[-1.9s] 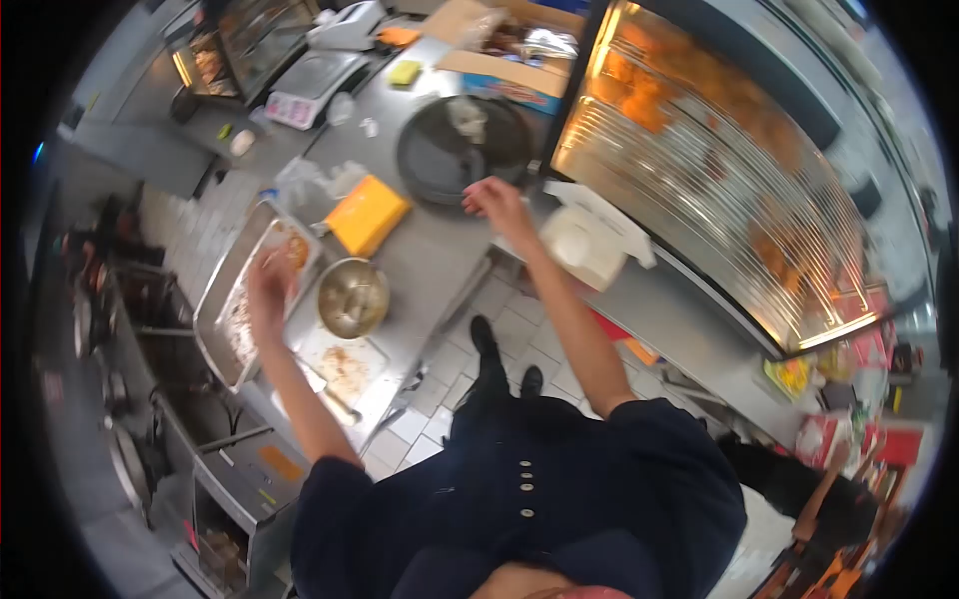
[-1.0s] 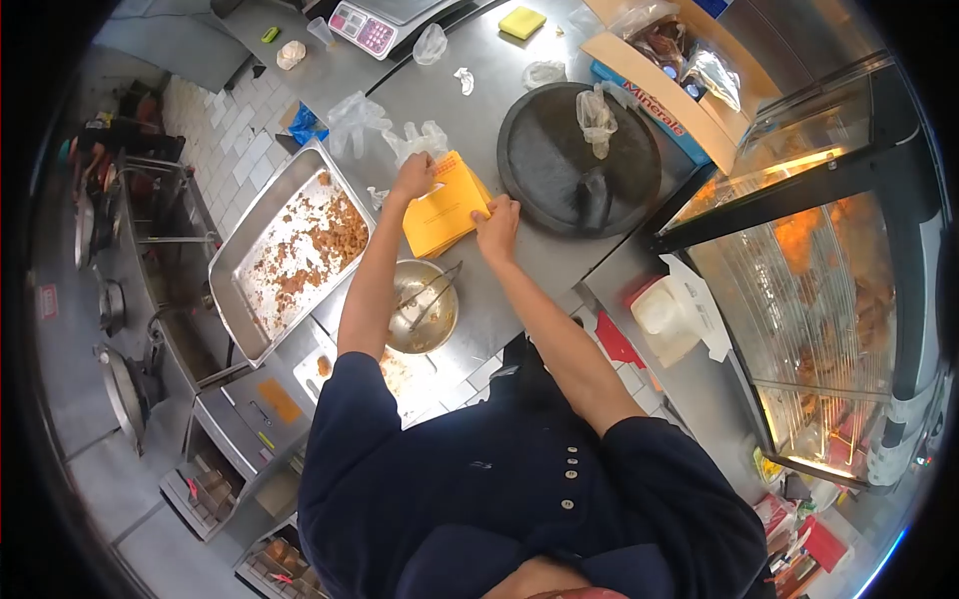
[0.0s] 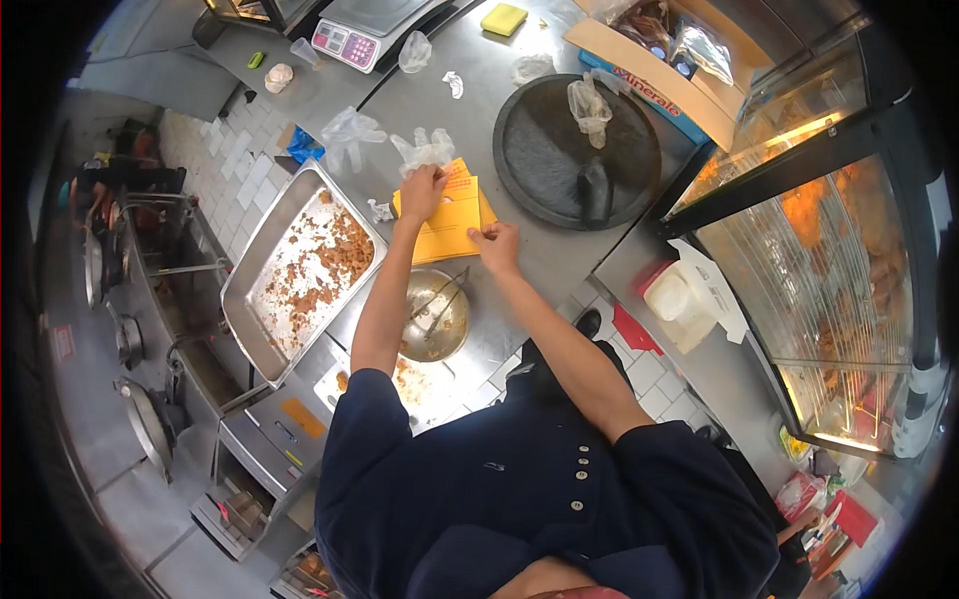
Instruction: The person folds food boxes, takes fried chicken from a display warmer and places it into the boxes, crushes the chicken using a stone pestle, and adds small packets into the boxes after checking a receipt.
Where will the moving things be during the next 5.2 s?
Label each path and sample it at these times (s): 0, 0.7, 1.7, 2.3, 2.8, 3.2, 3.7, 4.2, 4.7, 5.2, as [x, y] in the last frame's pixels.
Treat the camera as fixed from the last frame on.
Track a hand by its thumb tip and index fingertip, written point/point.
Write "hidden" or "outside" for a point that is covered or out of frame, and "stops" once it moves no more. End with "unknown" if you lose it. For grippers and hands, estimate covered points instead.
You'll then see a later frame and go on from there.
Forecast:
yellow folding food box: [450, 214] [468, 209] [528, 202] [563, 260] [591, 271] [583, 267] [532, 283] [413, 369] [403, 491] [336, 498]
white wrapped rice portion: [668, 295] [668, 295] [668, 295] [675, 302] [676, 312] [583, 271] [527, 296] [417, 374] [409, 490] [341, 500]
clear plastic glove: [424, 148] [424, 148] [424, 148] [424, 148] [424, 148] [424, 148] [424, 148] [424, 148] [328, 237] [311, 445]
left hand: [445, 179]/[440, 177] [432, 174]/[426, 172] [528, 228]/[494, 198] [542, 279]/[541, 252] [559, 291]/[549, 268] [557, 299]/[558, 275] [488, 295]/[498, 278] [392, 409]/[391, 384] [401, 520]/[395, 502] [332, 522]/[331, 507]
right hand: [470, 234]/[485, 231] [512, 217]/[516, 219] [556, 253]/[605, 192] [663, 298]/[693, 291] [683, 317]/[683, 283] [582, 296]/[593, 255] [536, 312]/[548, 270] [447, 162]/[464, 152] [344, 261]/[358, 254] [316, 452]/[316, 451]

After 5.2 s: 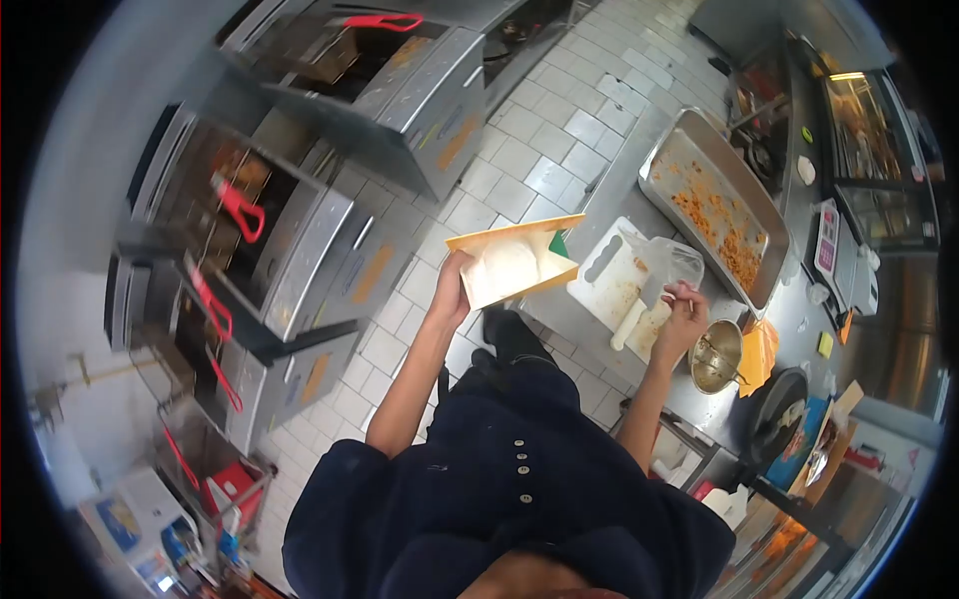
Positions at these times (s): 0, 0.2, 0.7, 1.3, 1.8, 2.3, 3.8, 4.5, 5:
yellow folding food box: [514, 261] [526, 192] [579, 80] [687, 57] [764, 88] [842, 183] [859, 254] stops
white wrapped rice portion: [509, 267] [523, 192] [619, 102] [681, 49] [762, 85] [837, 179] [856, 252] stops
clear plastic glove: [670, 270] [624, 227] [610, 83] hidden hidden hidden [830, 294] [830, 293] [854, 265]
left hand: [470, 256]/[481, 246] [486, 178]/[494, 170] [548, 56]/[557, 57] [670, 35]/[672, 39] [761, 77]/[759, 79] [842, 166]/[842, 173] [848, 183]/[846, 186] [846, 173]/[843, 177] [861, 198]/[862, 204]
right hand: [682, 288]/[683, 287] [627, 229]/[628, 220] [599, 82]/[617, 81] [712, 78]/[718, 79] [772, 107]/[777, 113] [842, 205]/[845, 213] [825, 266]/[836, 292] [825, 265]/[835, 292] [856, 255]/[855, 262]

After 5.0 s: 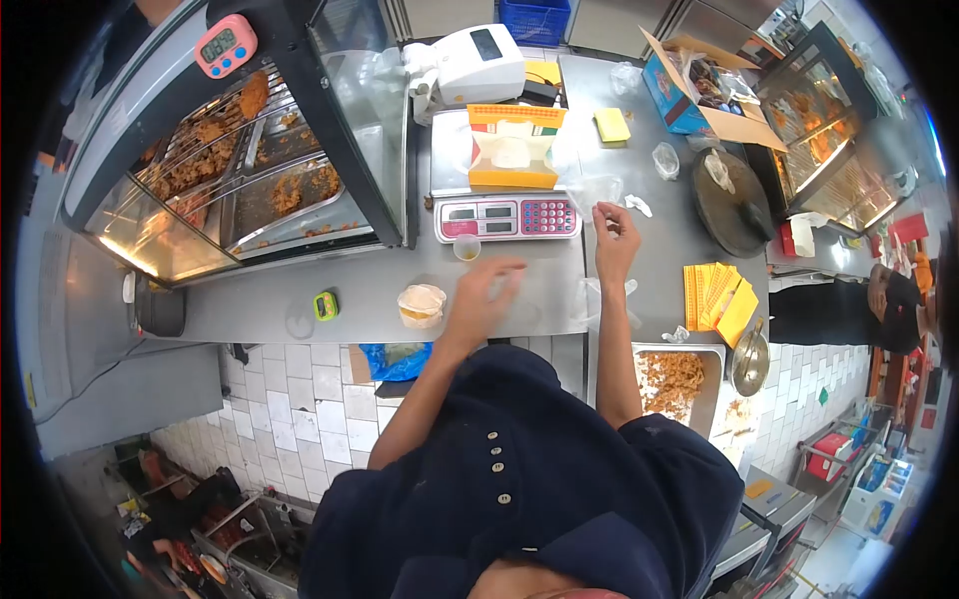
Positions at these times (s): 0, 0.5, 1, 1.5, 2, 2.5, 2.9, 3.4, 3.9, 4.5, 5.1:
clear plastic glove: [595, 196] [612, 235] [504, 250] [389, 270] [258, 256] [208, 219] [237, 196] [275, 254] [300, 172] [313, 177] [274, 196]
left hand: [517, 275]/[519, 261] [617, 242]/[623, 237] [512, 274]/[519, 250] [355, 230]/[400, 209] [252, 230]/[252, 216] [213, 184]/[200, 174] [255, 170]/[240, 151] [300, 230]/[292, 215] [326, 156]/[320, 146] [330, 169]/[326, 160] [287, 194]/[303, 169]
right hand: [596, 213]/[603, 205] [623, 273]/[642, 270] [494, 283]/[496, 271] [382, 340]/[384, 339] [380, 347]/[383, 339] [445, 335]/[452, 332] [439, 337]/[446, 335] [456, 345]/[468, 327] [470, 350]/[481, 326] stops

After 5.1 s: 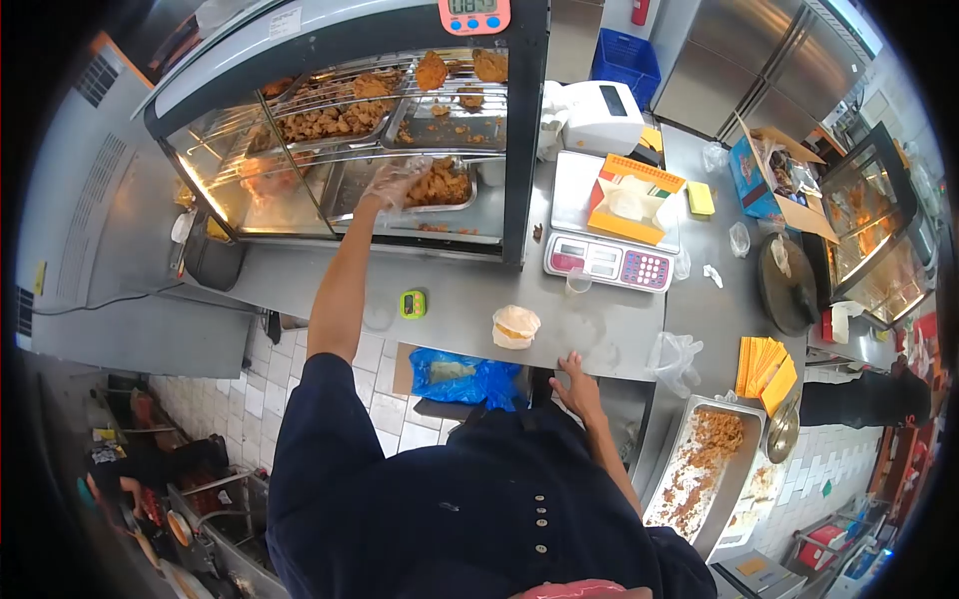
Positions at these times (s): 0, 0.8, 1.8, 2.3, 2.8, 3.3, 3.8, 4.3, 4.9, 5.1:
clear plastic glove: [393, 184] [387, 226] [329, 156] [334, 141] [298, 235] [370, 497] [382, 522] [365, 544] [356, 507] [362, 497]
small fried chicken piece: hidden hidden hidden hidden hidden [358, 482] [362, 504] [303, 537] hidden hidden
left hand: [406, 187]/[429, 167] [392, 194]/[392, 191] [341, 119]/[339, 132] [356, 109]/[343, 120] [282, 208]/[300, 201] [357, 485]/[352, 477] [367, 506]/[364, 504] [340, 537]/[344, 523] [322, 516]/[321, 485] [327, 524]/[330, 491]
right hand: [553, 381]/[563, 360] [557, 381]/[561, 363] [508, 372]/[508, 355] [564, 391]/[568, 377] [493, 379]/[488, 365] [399, 465]/[392, 455] [365, 509]/[358, 502] [306, 539]/[299, 533] unknown

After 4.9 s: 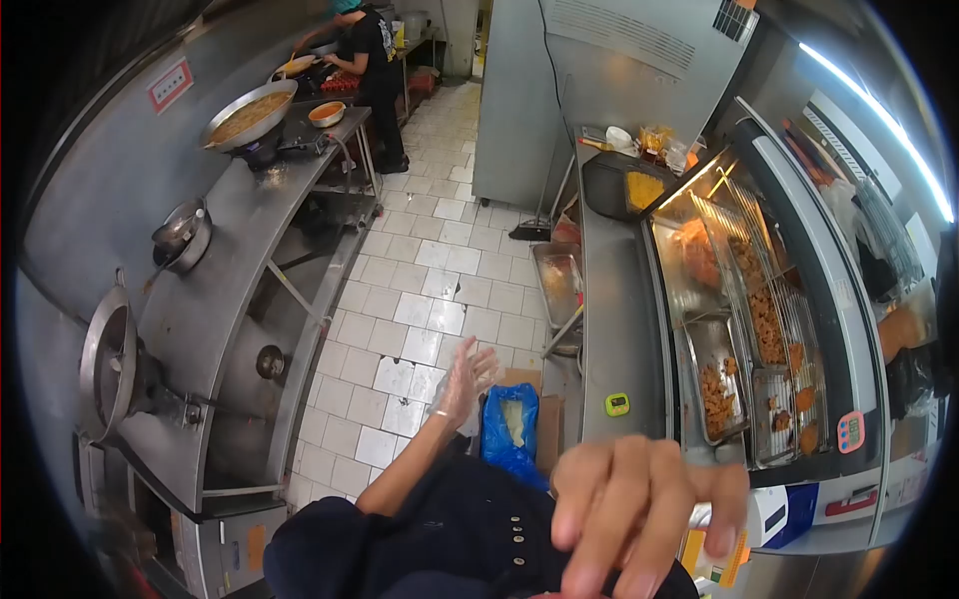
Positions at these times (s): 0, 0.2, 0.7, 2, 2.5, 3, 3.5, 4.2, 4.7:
clear plastic glove: [466, 382] [466, 382] [553, 397] [633, 589] hidden hidden hidden hidden hidden
sliding glass warmer door: [712, 240] [712, 240] [712, 240] [730, 279] [744, 393] [743, 404] [743, 404] hidden hidden
left hand: [459, 348]/[477, 339] [439, 346]/[456, 340] [563, 402]/[548, 382] [725, 355]/[717, 338] [716, 459]/[724, 446] [475, 572]/[477, 573] [264, 576]/[269, 575] outside unknown
right hand: [654, 572]/[691, 566] [492, 415]/[508, 354] [564, 385]/[583, 369] [622, 597]/[619, 591] [474, 569]/[472, 566] [328, 506]/[329, 505] [280, 527]/[279, 519] outside outside

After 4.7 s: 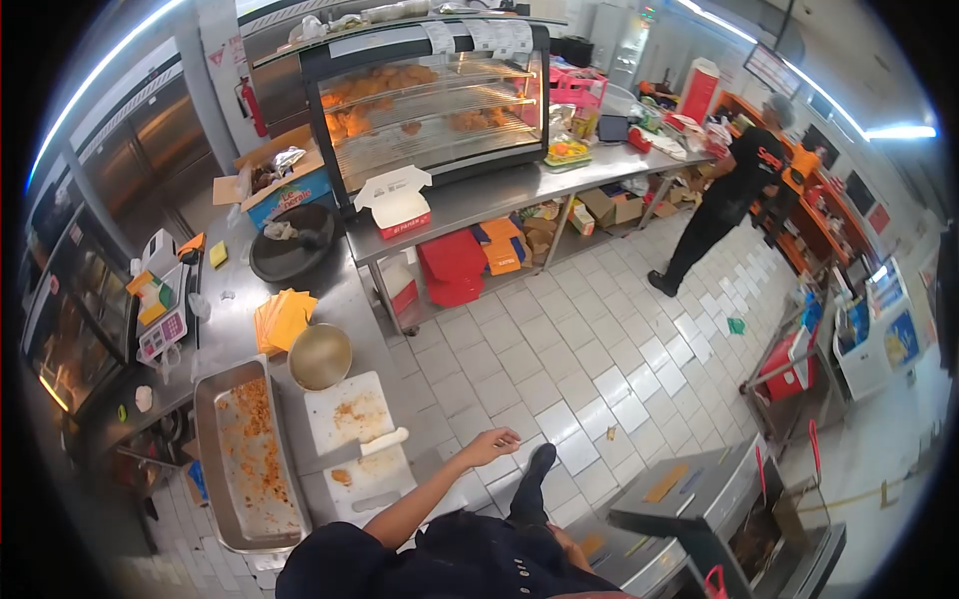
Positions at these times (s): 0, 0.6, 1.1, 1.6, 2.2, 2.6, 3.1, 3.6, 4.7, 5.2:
left hand: [517, 447]/[518, 439] [501, 432]/[502, 449] [480, 357]/[495, 373] [466, 301]/[468, 313] [492, 324]/[500, 338] [500, 323]/[504, 339] [498, 380]/[497, 398] [501, 500]/[505, 503] [512, 320]/[490, 328] [453, 324]/[448, 332]
right hand: [542, 529]/[544, 528] [637, 380]/[635, 383] [561, 344]/[564, 346] [562, 323]/[561, 336] [529, 264]/[530, 269] [496, 262]/[495, 267] [514, 316]/[515, 320] [473, 437]/[470, 438] [565, 363]/[566, 369] [510, 362]/[517, 361]

